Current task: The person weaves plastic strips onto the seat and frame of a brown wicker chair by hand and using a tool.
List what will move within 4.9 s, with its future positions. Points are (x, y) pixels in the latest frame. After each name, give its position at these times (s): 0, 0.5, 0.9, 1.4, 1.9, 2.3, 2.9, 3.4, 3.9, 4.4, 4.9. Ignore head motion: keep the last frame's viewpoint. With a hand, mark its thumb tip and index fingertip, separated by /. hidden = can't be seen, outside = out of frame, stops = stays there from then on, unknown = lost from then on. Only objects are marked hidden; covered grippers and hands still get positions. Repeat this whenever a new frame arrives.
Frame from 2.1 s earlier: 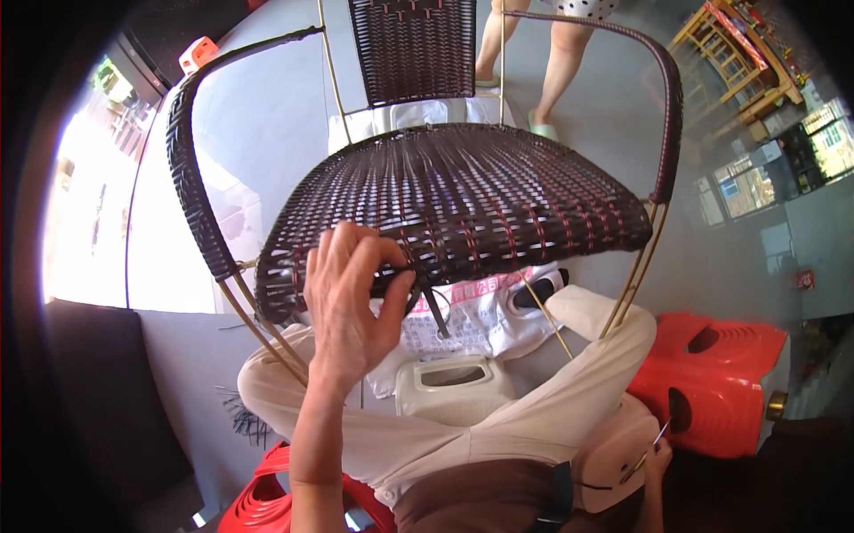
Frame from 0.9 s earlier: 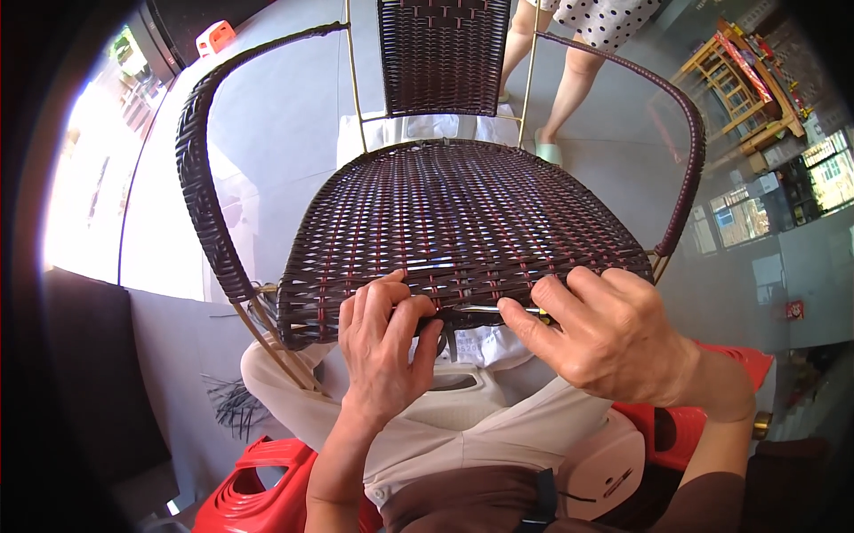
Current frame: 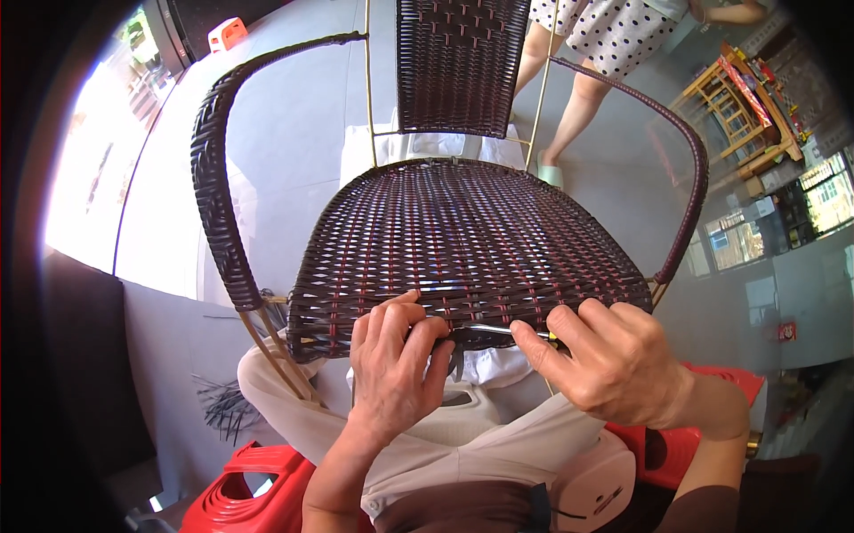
brown wicker chair: (456, 237) (455, 235) (457, 234) (454, 235) (477, 228) (474, 222) (477, 229) (486, 230) (481, 234) stops
yellow and black screwdriver: (523, 333) (524, 336) (506, 341) (501, 322) (503, 315) (499, 320) (506, 327) (488, 387) (483, 383) stops
long dark plastic strip: (458, 362) (459, 360) (460, 362) (457, 361) hidden hidden hidden (451, 367) (451, 390) stops
left hand: (441, 346)/(440, 331) (442, 347)/(440, 333) (441, 348)/(440, 335) (440, 347)/(440, 332) (457, 354)/(439, 329) (454, 361)/(438, 330) (451, 353)/(433, 331) (455, 350)/(435, 330) (451, 353)/(435, 330) (441, 353)/(435, 332) (445, 352)/(436, 329)
right hand: (552, 351)/(541, 329) (555, 353)/(541, 332) (533, 350)/(547, 349) (542, 336)/(519, 317) (530, 322)/(522, 314) (529, 326)/(518, 319) (532, 341)/(520, 317) (454, 380)/(455, 363) (448, 369)/(448, 370) (446, 366)/(444, 367) (449, 362)/(447, 359)

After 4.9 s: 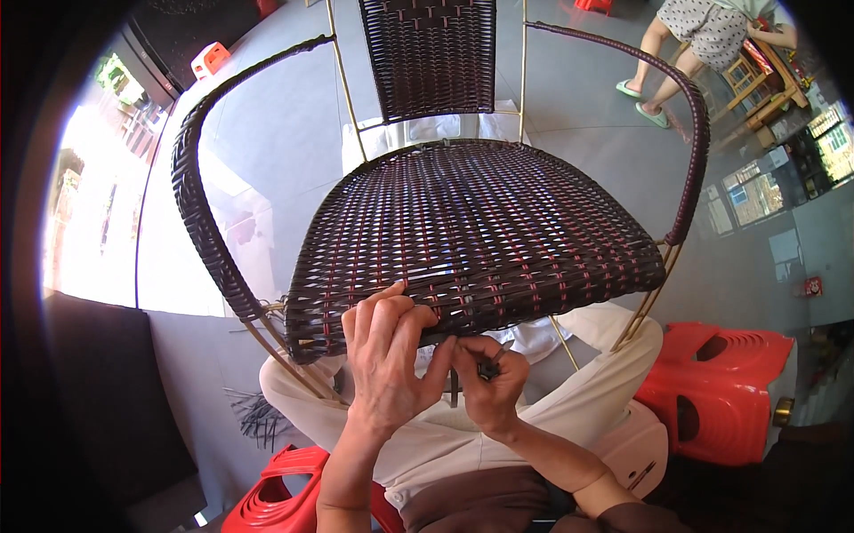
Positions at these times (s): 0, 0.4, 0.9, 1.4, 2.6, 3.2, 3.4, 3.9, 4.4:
brown wicker chair: (464, 217) (462, 217) (466, 206) (473, 212) (500, 222) (465, 205) (474, 207) (479, 202) (481, 222)
yellow and black screwdriver: (487, 368) (550, 342) (471, 264) hidden hidden (431, 249) (426, 256) (405, 237) (395, 130)
long dark plastic strip: (454, 380) (456, 361) (457, 353) (432, 52) (404, 47) (287, 249) (329, 313) (281, 229) (343, 134)
left hand: (444, 340)/(430, 319) (431, 347)/(428, 321) (418, 308)/(425, 291) (431, 275)/(417, 280) (439, 265)/(440, 269) (396, 252)/(401, 239) (400, 252)/(408, 243) (408, 311)/(412, 295) (420, 315)/(431, 291)
right hand: (452, 350)/(451, 347) (497, 317)/(498, 307) (462, 259)/(463, 251) unknown

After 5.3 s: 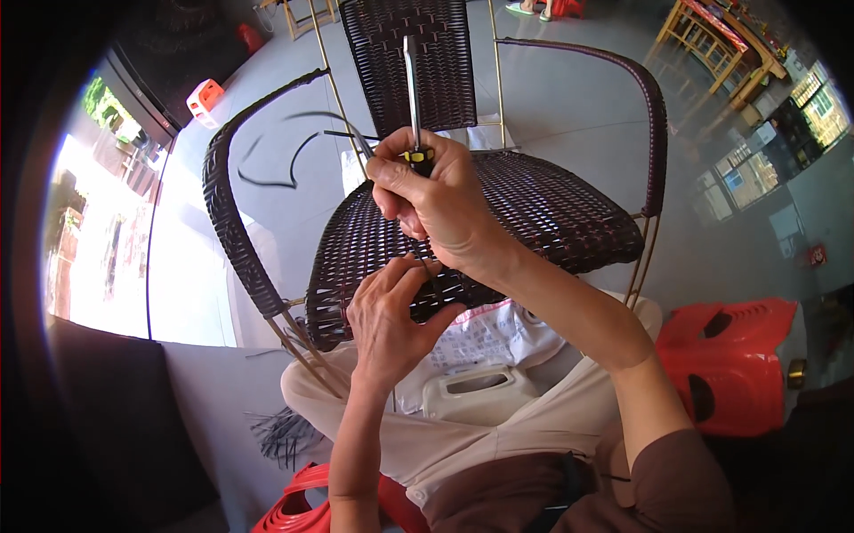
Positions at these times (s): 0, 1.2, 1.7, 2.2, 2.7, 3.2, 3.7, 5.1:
brown wicker chair: (474, 216) (467, 211) (466, 215) (472, 234) (473, 242) (470, 249) (473, 250) (475, 226)
yellow and black screwdriver: (415, 120) (648, 33) (634, 53) (659, 82) (685, 105) (680, 103) (637, 69) (667, 97)
long dark plastic strip: (350, 133) (399, 196) (401, 288) stops
left hand: (445, 304)/(432, 274) (420, 245)/(408, 268) (340, 217)/(335, 220) (220, 136)/(246, 152) (248, 135)/(245, 158) (235, 154)/(225, 180) (244, 160)/(233, 182) (283, 225)/(273, 236)
right hand: (375, 160)/(381, 166) (646, 39)/(651, 45) (612, 57)/(632, 79) (644, 85)/(660, 114) (663, 106)/(665, 130) (641, 77)/(647, 99) (628, 79)/(647, 96) (652, 101)/(667, 128)

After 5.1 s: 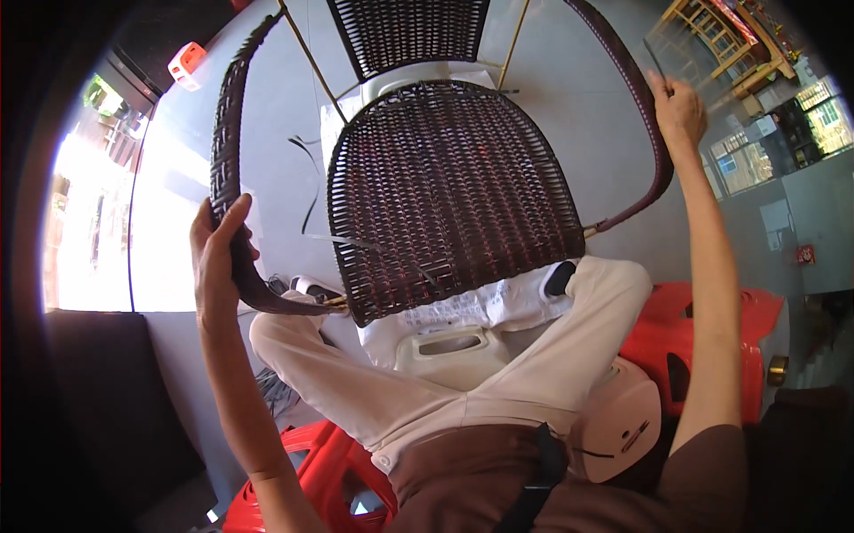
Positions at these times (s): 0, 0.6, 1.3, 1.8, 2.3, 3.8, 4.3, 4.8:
yellow and black screwdriver: (662, 73) (406, 248) (501, 283) (518, 298) (488, 346) (501, 332) (505, 296) (502, 309)
long dark plastic strip: (340, 240) (339, 255) (382, 220) (418, 267) (405, 299) (391, 389) (453, 311) (457, 310)
left hand: (247, 194)/(239, 205) outside outside (467, 321)/(473, 300) (409, 313)/(413, 320) (106, 434)/(98, 391) (441, 348)/(448, 352) (448, 337)/(457, 340)
right hand: (644, 75)/(659, 105) (401, 266)/(410, 261) (547, 262)/(531, 266) (477, 322)/(469, 332) (458, 361)/(455, 367) (498, 349)/(493, 344) (474, 310)/(459, 308) (463, 322)/(460, 324)

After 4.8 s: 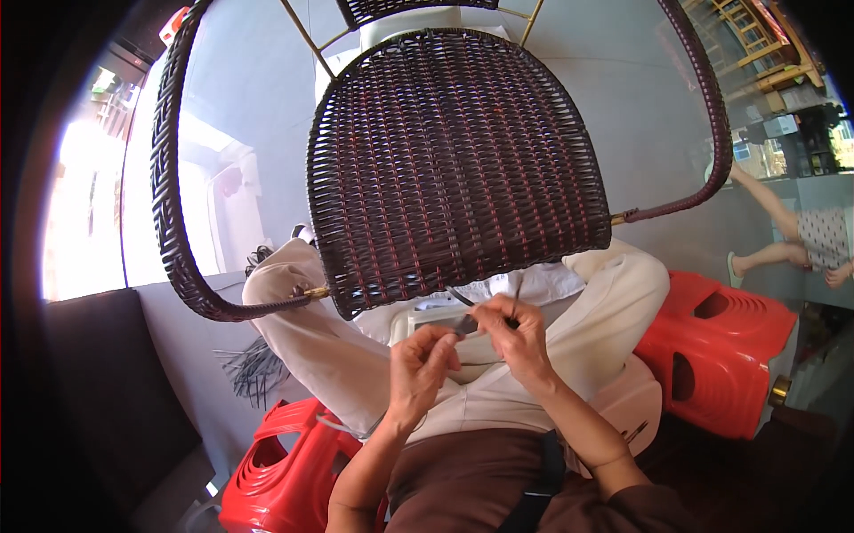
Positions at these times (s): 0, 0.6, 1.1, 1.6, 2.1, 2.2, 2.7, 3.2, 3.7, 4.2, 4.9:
yellow and black screwdriver: (515, 306) (481, 313) (455, 320) (427, 319) (485, 300) (468, 298) stops
long dark plastic strip: (463, 324) (421, 277) (426, 285) (417, 382) (460, 333) (459, 331) (457, 333) (457, 332) (456, 331) (442, 293) (445, 293)
left hand: (450, 336)/(459, 338) (413, 288)/(419, 286) (420, 296)/(426, 294) (383, 302)/(390, 298) (432, 296)/(443, 298) (440, 294)/(449, 298) (433, 300)/(441, 307) (433, 300)/(442, 307) (435, 299)/(442, 308) (439, 295)/(447, 302) (442, 289)/(449, 300)
right hand: (468, 320)/(465, 320) (461, 311)/(460, 307) (440, 314)/(443, 318) (429, 316)/(430, 313) (481, 319)/(474, 303) (473, 318)/(464, 305) (473, 317)/(473, 302) stops

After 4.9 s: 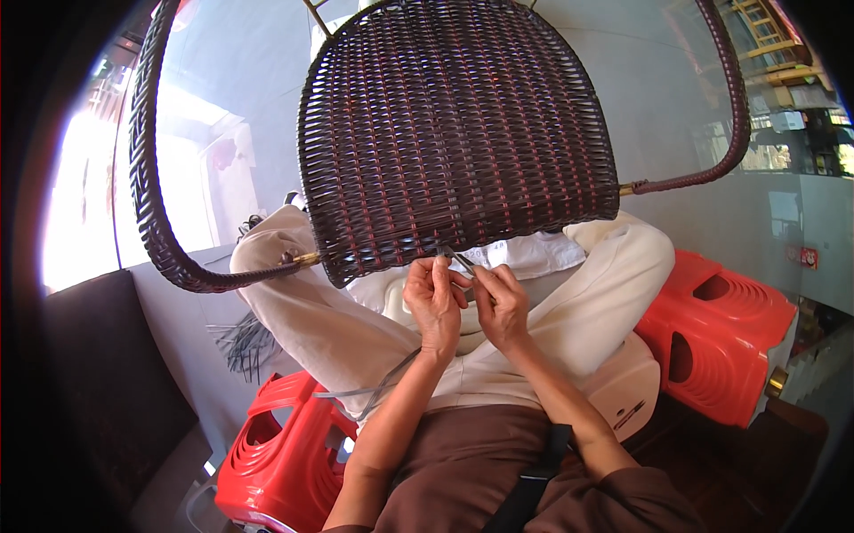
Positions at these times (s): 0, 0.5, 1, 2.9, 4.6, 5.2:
yellow and black screwdriver: (470, 268) (476, 263) (470, 262) (447, 237) (403, 165) hidden
long dark plastic strip: (443, 260) (402, 371) (399, 373) (399, 372) (437, 240) (400, 66)
left hand: (440, 255)/(447, 267) (439, 256)/(450, 262) (440, 258)/(450, 266) (445, 261)/(450, 260) (446, 286)/(443, 276) (442, 218)/(449, 219)
right hand: (478, 282)/(475, 269) (488, 277)/(487, 279) (482, 272)/(485, 275) (452, 237)/(446, 226) (428, 191)/(430, 184) unknown

